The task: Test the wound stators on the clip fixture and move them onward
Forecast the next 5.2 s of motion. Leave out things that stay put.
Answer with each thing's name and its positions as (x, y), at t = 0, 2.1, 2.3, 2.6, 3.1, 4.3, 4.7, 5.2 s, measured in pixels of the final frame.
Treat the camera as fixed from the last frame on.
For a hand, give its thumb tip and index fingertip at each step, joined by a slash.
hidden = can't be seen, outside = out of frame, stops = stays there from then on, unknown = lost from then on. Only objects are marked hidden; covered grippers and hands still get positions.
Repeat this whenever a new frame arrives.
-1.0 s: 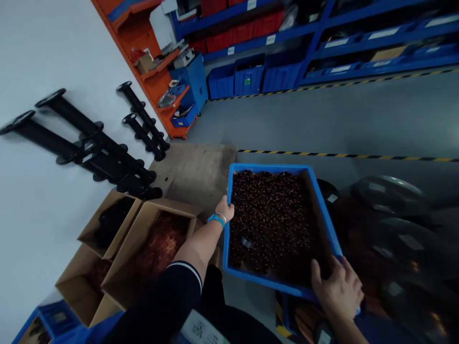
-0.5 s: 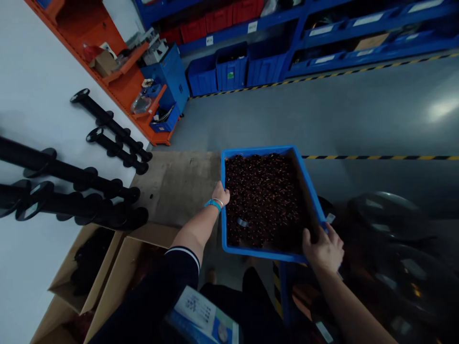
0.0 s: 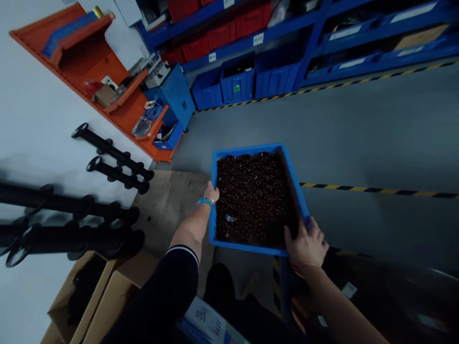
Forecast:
blue crate of wound stators: (254, 200) (346, 96) (364, 95) (378, 92) (359, 98) (361, 103) (364, 101) (365, 102)
left hand: (217, 189)/(213, 182) (283, 91)/(281, 93) (297, 87)/(295, 89) (316, 80)/(313, 79) (309, 86)/(306, 85) (310, 87)/(306, 92) stops
right hand: (288, 226)/(300, 220) (358, 114)/(358, 127) (353, 125)/(349, 133) (363, 121)/(360, 122) unknown

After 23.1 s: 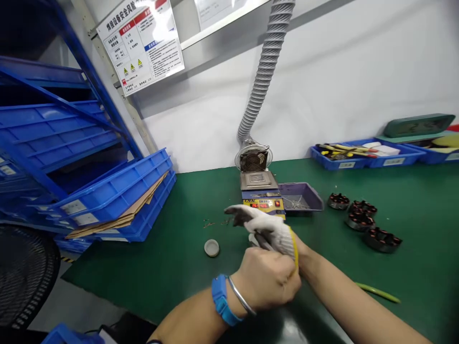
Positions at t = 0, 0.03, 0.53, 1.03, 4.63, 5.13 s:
green-handled cutters: (355, 290) (355, 290) (355, 290) (355, 290) (355, 290) (321, 285)
left hand: (294, 270)/(285, 280) (288, 269)/(279, 280) (241, 239)/(230, 252) (413, 283)/(371, 240) (343, 196)/(378, 191) outside/(346, 304)
right hand: (243, 230)/(225, 217) (243, 230)/(225, 217) (274, 227)/(235, 230) (311, 212)/(296, 200) unknown

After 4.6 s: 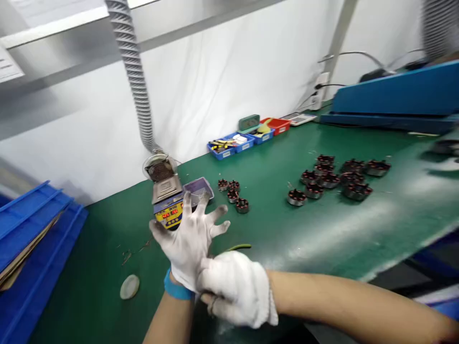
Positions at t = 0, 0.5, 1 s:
green-handled cutters: (231, 251) (224, 262) (217, 272)
bunch of dark wound stators: (356, 178) (363, 174) (334, 181)
left hand: (179, 209)/(210, 190) (242, 307)/(239, 266) (215, 317)/(225, 277)

